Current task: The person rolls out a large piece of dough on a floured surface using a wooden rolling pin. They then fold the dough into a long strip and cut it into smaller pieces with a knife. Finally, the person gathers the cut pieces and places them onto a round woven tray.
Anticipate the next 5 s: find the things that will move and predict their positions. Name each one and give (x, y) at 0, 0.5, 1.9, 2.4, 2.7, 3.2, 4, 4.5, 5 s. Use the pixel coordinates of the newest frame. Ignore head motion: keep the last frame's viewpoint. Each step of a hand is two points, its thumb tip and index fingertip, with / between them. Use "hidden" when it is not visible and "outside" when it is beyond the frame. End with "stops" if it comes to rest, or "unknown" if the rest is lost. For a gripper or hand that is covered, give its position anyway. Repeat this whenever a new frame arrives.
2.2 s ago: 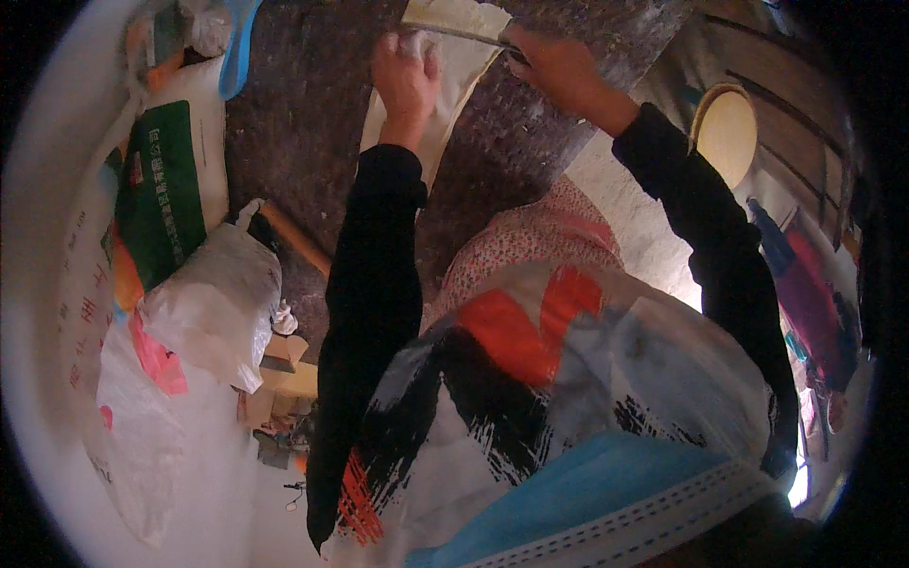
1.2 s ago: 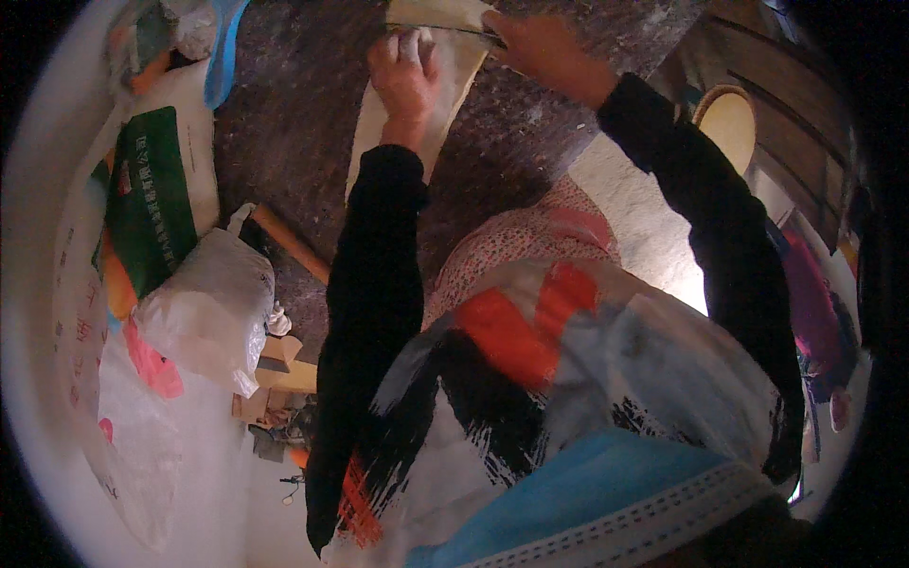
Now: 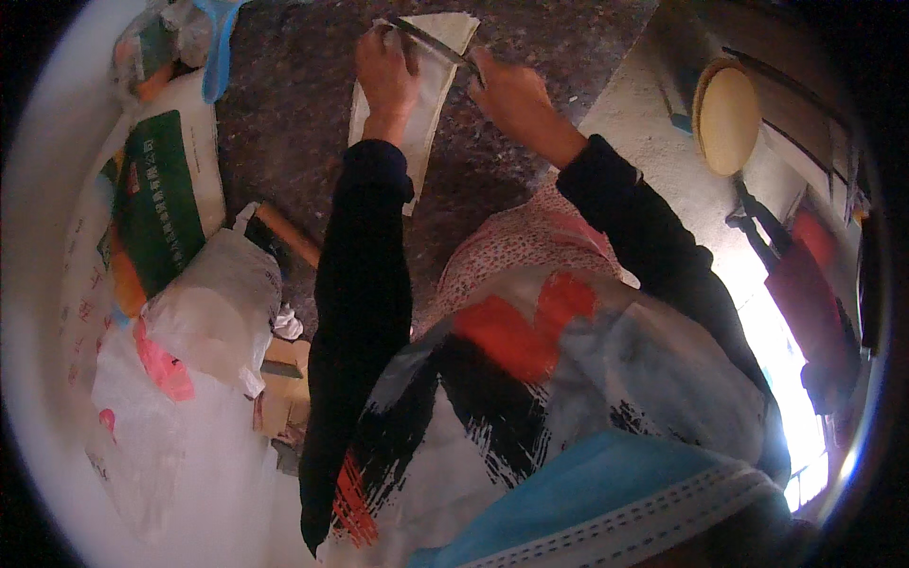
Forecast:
metal cleaver with dark handle: (432, 43) (404, 19) (393, 61) (456, 57) (413, 88) (385, 67) (421, 71) (394, 110) (442, 49)
folded strip of dough: (419, 102) (420, 95) (396, 130) (397, 133) (399, 138) (399, 129) (391, 142) (390, 145) (393, 159)
left hand: (414, 50)/(397, 30) (424, 49)/(400, 30) (415, 82)/(395, 68) (402, 90)/(384, 75) (408, 97)/(391, 79) (420, 97)/(395, 76) (400, 115)/(378, 103) (410, 122)/(385, 112) (409, 126)/(386, 109)
right hand: (474, 85)/(477, 59) (441, 56)/(449, 41) (432, 72)/(422, 43) (462, 75)/(467, 46) (451, 133)/(458, 110) (411, 92)/(416, 75) (461, 103)/(456, 76) (450, 116)/(427, 92) (476, 69)/(472, 39)

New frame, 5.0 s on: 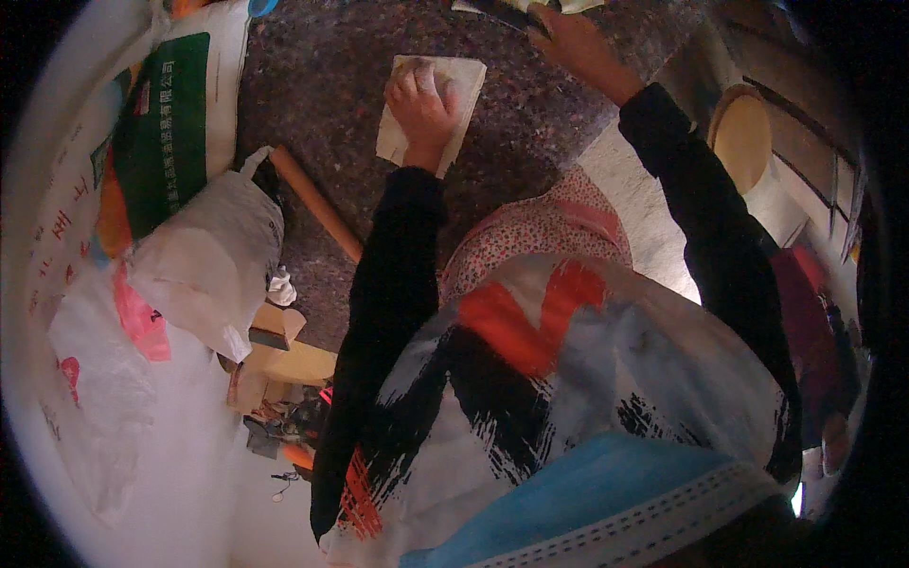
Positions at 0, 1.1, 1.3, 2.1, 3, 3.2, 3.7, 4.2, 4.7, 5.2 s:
metal cleaver with dark handle: (500, 13) (429, 59) (435, 54) (430, 96) (447, 73) (455, 54) (424, 79) (438, 30) (436, 118) (430, 106)
left hand: (452, 82)/(432, 61) (445, 80)/(426, 61) (441, 82)/(425, 64) (431, 116)/(413, 100) (443, 118)/(421, 99) (434, 115)/(413, 99) (422, 108)/(402, 86) (405, 115)/(389, 101) (429, 123)/(415, 103) (439, 122)/(413, 97)
right hand: (530, 37)/(530, 9) (456, 91)/(464, 72) (465, 90)/(473, 70) (481, 114)/(470, 87) (493, 83)/(481, 56) (490, 78)/(485, 51) (474, 87)/(455, 67) (474, 64)/(479, 36) (467, 159)/(472, 134) (452, 137)/(463, 118)

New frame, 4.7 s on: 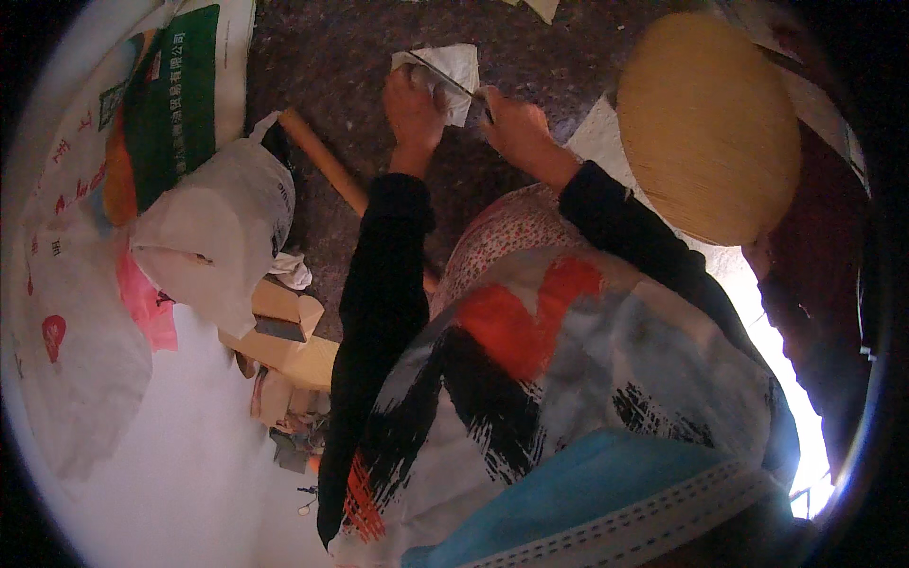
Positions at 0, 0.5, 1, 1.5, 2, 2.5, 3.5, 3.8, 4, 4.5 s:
metal cleaver with dark handle: (446, 80) (437, 69) (456, 65) (433, 87) (430, 95) (447, 84) (429, 78) (462, 76) (549, 111) (450, 59)
folded strip of dough: (443, 81) (432, 87) (439, 90) (427, 100) (439, 104) (436, 115) (415, 117) (415, 99) (410, 123) (410, 123)
wedge-shaped dough piece: hidden (454, 52) (478, 47) (470, 94) stops
left hand: (440, 89)/(423, 69) (450, 89)/(421, 64) (452, 91)/(426, 67) (414, 122)/(403, 114) (447, 117)/(425, 97) (437, 127)/(419, 109) (399, 101)/(387, 94) (397, 84)/(381, 74) (394, 124)/(383, 113) (525, 144)/(515, 123)
right hand: (482, 120)/(485, 94) (464, 97)/(474, 78) (485, 91)/(497, 71) (494, 93)/(479, 65) (496, 87)/(468, 65) (484, 78)/(469, 54) (457, 96)/(457, 79) (504, 115)/(507, 95) (561, 134)/(563, 127) (487, 82)/(479, 97)

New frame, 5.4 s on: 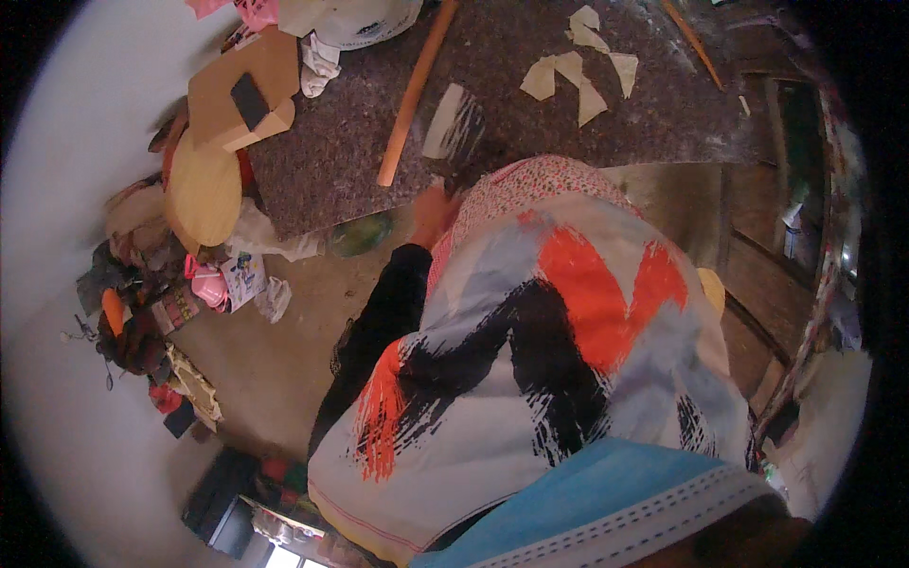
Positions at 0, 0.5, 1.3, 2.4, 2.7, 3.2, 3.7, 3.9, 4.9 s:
metal cleaver with dark handle: (454, 128) (360, 116) (363, 103) stops
small dough scrap: (744, 105) (744, 105) (744, 105) (744, 105) (741, 105) (654, 71) (585, 83) (585, 83) hidden
left hand: (459, 193)/(438, 190) (369, 164)/(354, 159) (475, 159)/(460, 134) (496, 125)/(450, 95) (479, 136)/(438, 106) (504, 112)/(463, 100) (492, 123)/(442, 97) (498, 120)/(445, 97) (502, 86)/(464, 63)
right hand: (651, 262)/(654, 261) (642, 266)/(645, 265) (663, 231)/(667, 226) (742, 110)/(748, 103) (735, 116)/(738, 109) (669, 75)/(667, 66) (575, 4)/outside (568, 41)/(555, 25) (638, 184)/(640, 186)

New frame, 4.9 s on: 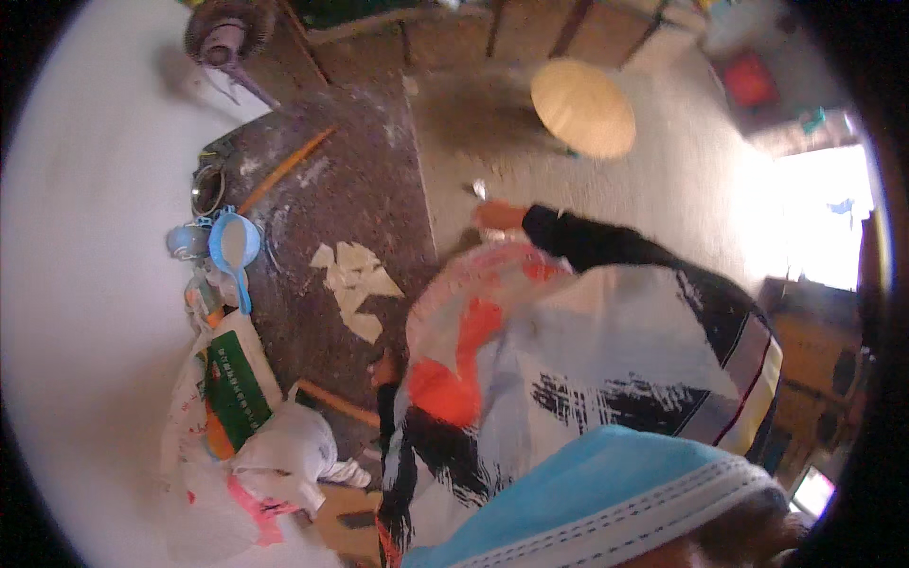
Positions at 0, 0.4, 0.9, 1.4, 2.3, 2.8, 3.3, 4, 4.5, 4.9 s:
folded strip of dough: (364, 327) (364, 327) (364, 327) (358, 329) (369, 344) (385, 346) (392, 349) stops
triangular dough piece: (364, 257) (364, 257) (364, 257) (364, 257) (369, 284) (374, 284) (354, 296) (354, 296) hidden hidden
wedge-shaped dough piece: (384, 285) (384, 285) (384, 285) (384, 285) (384, 285) (384, 285) (396, 314) hidden hidden hidden
left hand: (381, 352)/(360, 375) (399, 328)/(378, 342) (368, 320)/(359, 332) (362, 324)/(355, 333) (385, 320)/(386, 326) (402, 337)/(393, 331) (398, 345)/(395, 333) (391, 360)/(388, 338) stops
right hand: (472, 233)/(474, 228) (606, 260)/(608, 257) (557, 218)/(556, 212) (509, 209)/(507, 206) (398, 291)/(394, 279) (382, 275)/(377, 264) (403, 302)/(397, 286) (373, 317)/(363, 309) (358, 326)/(351, 321) (369, 313)/(358, 303)

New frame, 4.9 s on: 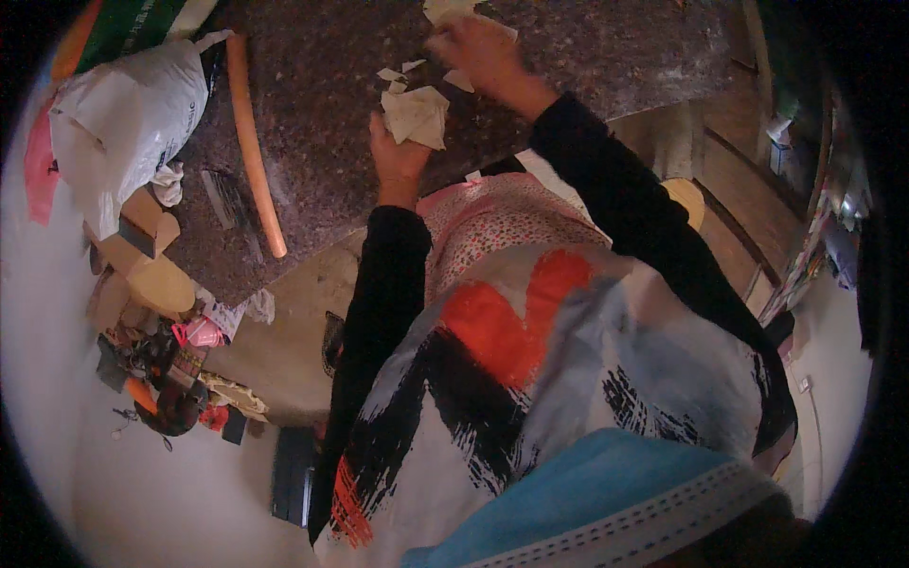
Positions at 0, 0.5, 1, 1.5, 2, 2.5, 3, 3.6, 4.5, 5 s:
folded strip of dough: (416, 116) (424, 108) (428, 105) (415, 119) (430, 114) (438, 150) (506, 185) (534, 183) (543, 161) (506, 141)
left hand: (374, 109)/(404, 87) (386, 97)/(413, 81) (385, 97)/(415, 78) (373, 121)/(397, 101) (393, 114)/(415, 96) (409, 151)/(419, 133) (478, 201)/(485, 180) (515, 203)/(513, 184) (533, 166)/(530, 147) (484, 157)/(484, 138)
right hand: (444, 49)/(449, 27) (480, 38)/(487, 28) (462, 29)/(463, 16) (444, 22)/(455, 13) outside (462, 8)/(453, 0) outside (463, 65)/(441, 70) (548, 179)/(528, 174) outside

